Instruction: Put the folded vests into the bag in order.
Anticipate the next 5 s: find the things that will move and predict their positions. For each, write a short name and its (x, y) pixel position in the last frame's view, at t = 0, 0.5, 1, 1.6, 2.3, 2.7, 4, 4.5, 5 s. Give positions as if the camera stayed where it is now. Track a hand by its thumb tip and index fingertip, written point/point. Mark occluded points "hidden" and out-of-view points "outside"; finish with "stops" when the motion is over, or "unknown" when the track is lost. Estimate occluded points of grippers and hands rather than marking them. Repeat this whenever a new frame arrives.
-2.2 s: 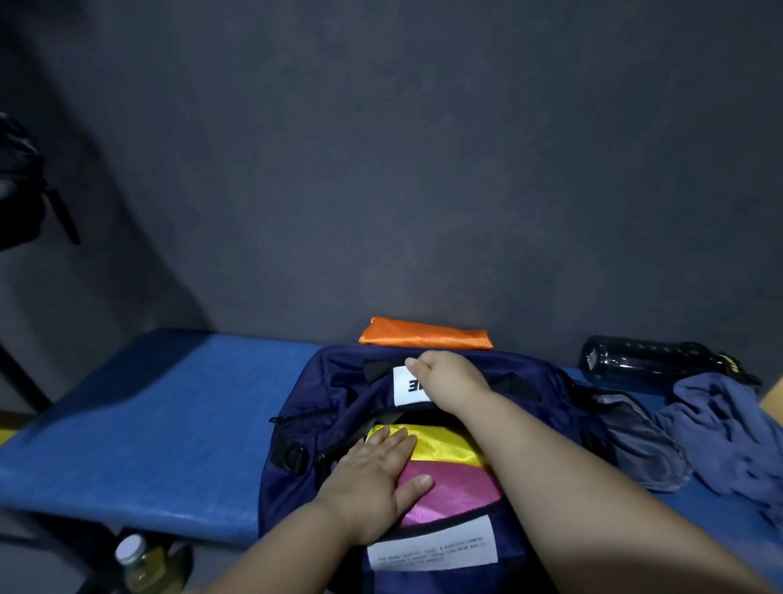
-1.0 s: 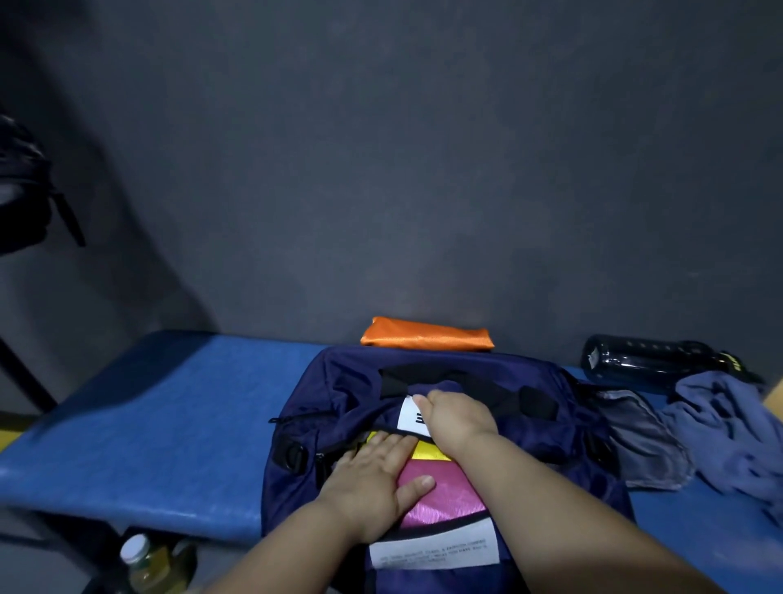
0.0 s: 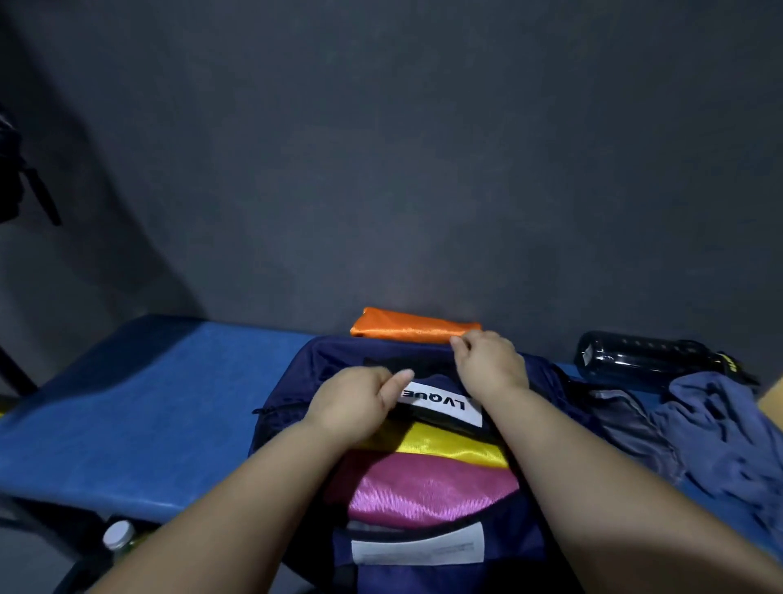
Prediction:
folded orange vest: (414, 327) (421, 327) (420, 323) (419, 343) (418, 452) (422, 459) (429, 458) (442, 465) (440, 461)
left hand: (408, 369)/(387, 403) (379, 310)/(354, 313) (384, 309)/(362, 314) (365, 336)/(346, 322) (351, 441)/(341, 406) (353, 452)/(360, 411) (373, 422)/(363, 418) (421, 456)/(416, 451) (419, 442)/(414, 447)
right hand: (457, 335)/(464, 344) (467, 317)/(490, 328) (456, 321)/(474, 319) (469, 355)/(468, 334) (487, 440)/(493, 396) (488, 442)/(481, 419) (478, 437)/(500, 453) (459, 445)/(476, 456) (465, 440)/(475, 460)

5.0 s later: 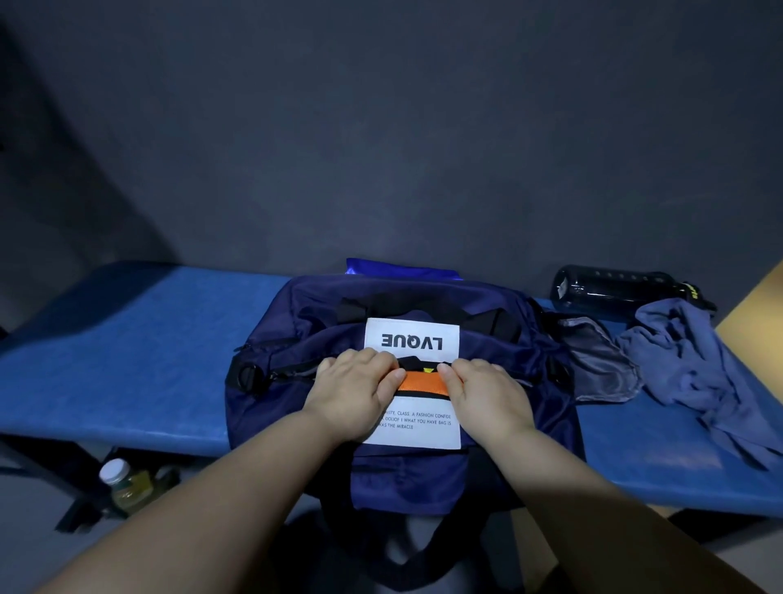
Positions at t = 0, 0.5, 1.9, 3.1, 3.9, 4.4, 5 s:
folded orange vest: (420, 383) (422, 383) (401, 397) stops
folded blue vest: (403, 269) (403, 269) (403, 269) (403, 270) (417, 249) (415, 362) (407, 360)
left hand: (400, 366)/(395, 372) (403, 369)/(396, 364) (378, 262)/(361, 267) (374, 274)/(343, 260) (372, 240)/(354, 213) (348, 334)/(330, 301) (461, 382)/(454, 337)
right hand: (444, 364)/(453, 383) (441, 365)/(456, 381) (455, 264)/(460, 273) (429, 285)/(457, 284) (454, 260)/(472, 243) (444, 373)/(475, 327) (492, 314)/(481, 310)

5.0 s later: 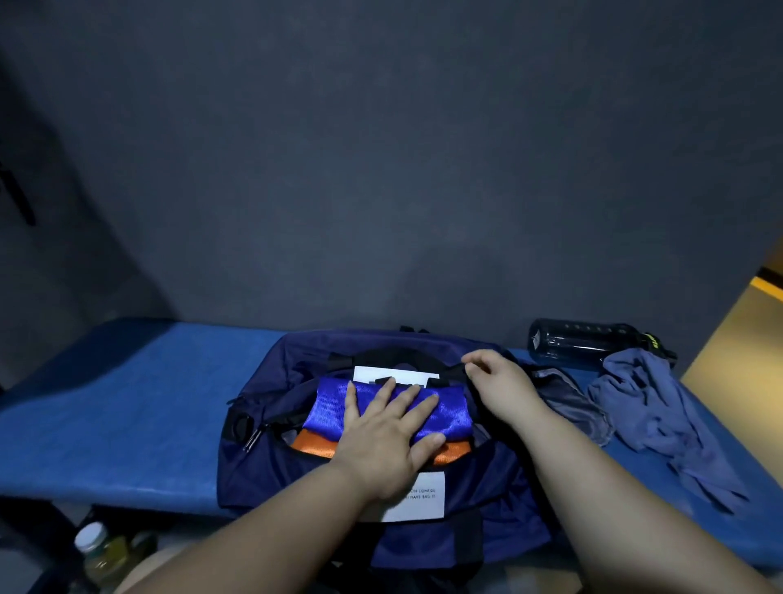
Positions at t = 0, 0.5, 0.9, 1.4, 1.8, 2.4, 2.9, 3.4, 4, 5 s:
folded blue vest: (389, 410) (390, 415) (388, 418) (389, 418) (387, 415) (390, 414) (366, 414) (379, 402) (374, 409) (385, 404)
left hand: (440, 431)/(434, 388) (440, 437)/(433, 396) (440, 438)/(433, 396) (440, 438)/(433, 397) (440, 435)/(428, 394) (408, 412)/(394, 380) (380, 446)/(367, 393) (379, 423)/(363, 383) (361, 405)/(352, 413) (359, 411)/(347, 409)
right hand: (468, 365)/(459, 362) (440, 375)/(445, 379) (449, 388)/(445, 382) (454, 355)/(452, 361) (450, 334)/(449, 338) (442, 362)/(427, 352) (356, 355)/(366, 372) (350, 302)/(362, 325) (370, 349)/(386, 344) (375, 394)/(390, 356)

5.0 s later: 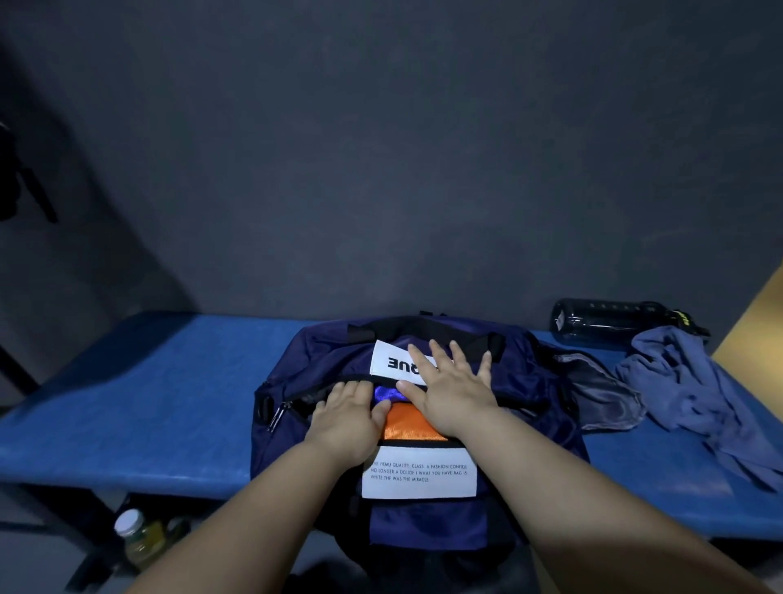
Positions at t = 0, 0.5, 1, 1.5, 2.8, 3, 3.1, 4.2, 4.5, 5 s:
folded green vest: hidden hidden hidden hidden (412, 311) (412, 311) (411, 314) (411, 307) (410, 302) (412, 294)
left hand: (384, 396)/(371, 395) (385, 400)/(370, 379) (380, 386)/(366, 393) (394, 380)/(383, 347) (389, 310)/(381, 329) (381, 313)/(373, 327) (379, 318)/(365, 321) (382, 305)/(362, 310) (373, 305)/(364, 300) (369, 286)/(355, 275)
right hand: (399, 379)/(412, 341) (395, 390)/(413, 337) (389, 388)/(415, 333) (406, 380)/(416, 348) (444, 310)/(450, 339) (442, 318)/(456, 339) (439, 317)/(455, 328) (429, 310)/(456, 317) (431, 305)/(450, 302) (441, 284)/(468, 268)

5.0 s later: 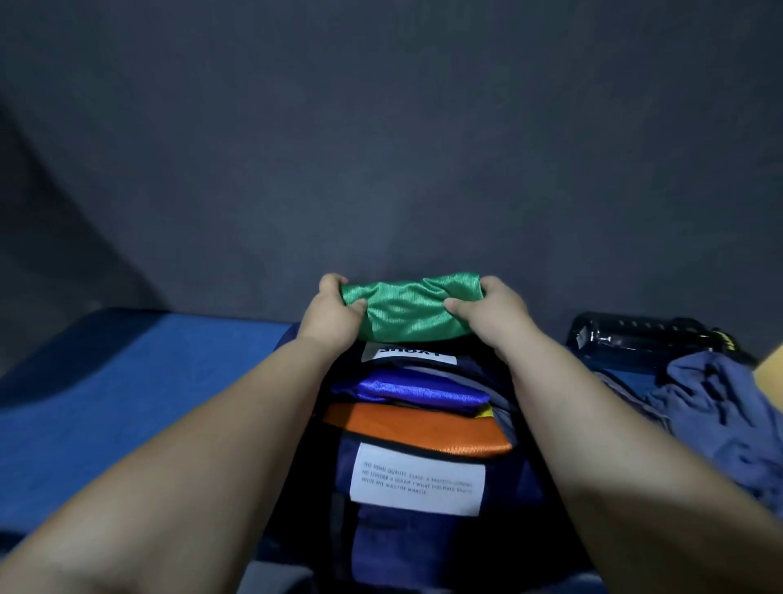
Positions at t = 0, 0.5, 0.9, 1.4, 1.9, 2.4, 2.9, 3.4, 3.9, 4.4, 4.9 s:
navy duffel bag: (418, 453) (418, 453) (418, 453) (418, 453) (418, 453) (406, 438) (418, 440) (424, 442) (423, 442) (425, 436) (391, 363)
folded orange vest: (418, 430) (418, 430) (418, 430) (418, 430) (418, 430) (418, 430) (443, 438) (467, 445) (493, 454) hidden hidden
folded green vest: (412, 309) (421, 388) (419, 414) (420, 417) (420, 432) (409, 431) (407, 425) (426, 429) (410, 424) (406, 407) hidden
left hand: (361, 295)/(345, 280) (361, 360)/(340, 340) (354, 380)/(332, 368) (345, 386)/(333, 381) (353, 392)/(342, 366) (472, 467)/(474, 418) (476, 445)/(470, 416) (430, 411)/(429, 419) (274, 386)/(228, 413) (239, 360)/(235, 375) (146, 224)/(160, 257)
right hand: (448, 296)/(481, 275) (453, 375)/(481, 356) (482, 386)/(503, 381) (487, 399)/(506, 383) (486, 414)/(499, 404) (546, 400)/(568, 379) (592, 351)/(596, 393) (608, 377)/(601, 400) (568, 380)/(611, 395) (586, 347)/(597, 363) (590, 218)/(588, 238)

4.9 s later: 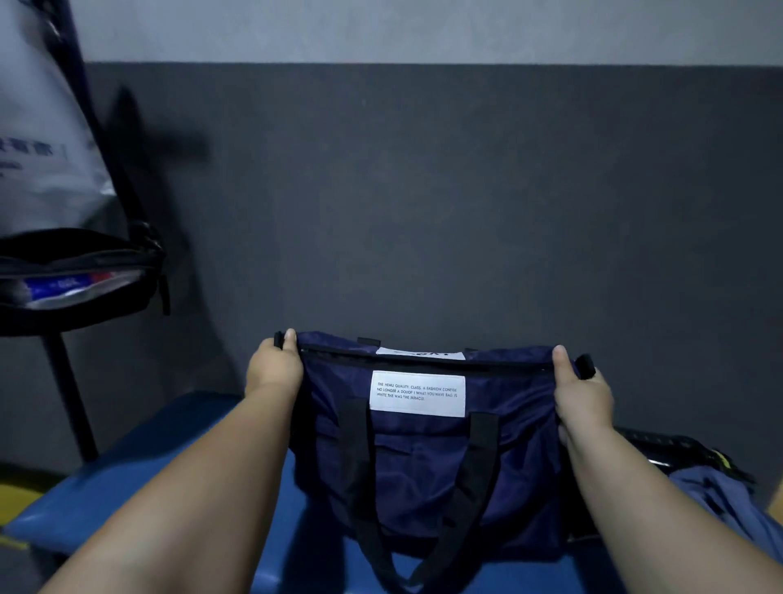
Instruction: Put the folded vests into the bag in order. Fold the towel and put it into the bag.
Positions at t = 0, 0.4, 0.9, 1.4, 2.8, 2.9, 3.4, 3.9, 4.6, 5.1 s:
navy duffel bag: (428, 443) (351, 405) (341, 450) (349, 463) stops
blue-purple towel: (724, 505) (724, 505) (724, 505) (724, 505) (752, 519) (750, 524) outside outside (763, 557) (735, 539)
left hand: (286, 329)/(282, 351) (213, 301)/(199, 316) (220, 348)/(204, 364) (243, 362)/(219, 355) (644, 545)/(631, 531) (656, 536)/(636, 511) (633, 525)/(628, 526) (567, 461)/(565, 462) (627, 500)/(612, 526) (657, 531)/(656, 558)
right hand: (562, 343)/(568, 356) (468, 313)/(481, 325) (444, 363)/(459, 380) (442, 389)/(466, 406) (730, 574)/(743, 557) (708, 569)/(718, 552) (680, 554)/(691, 574) (774, 563)/outside outside (671, 513)/(665, 537)

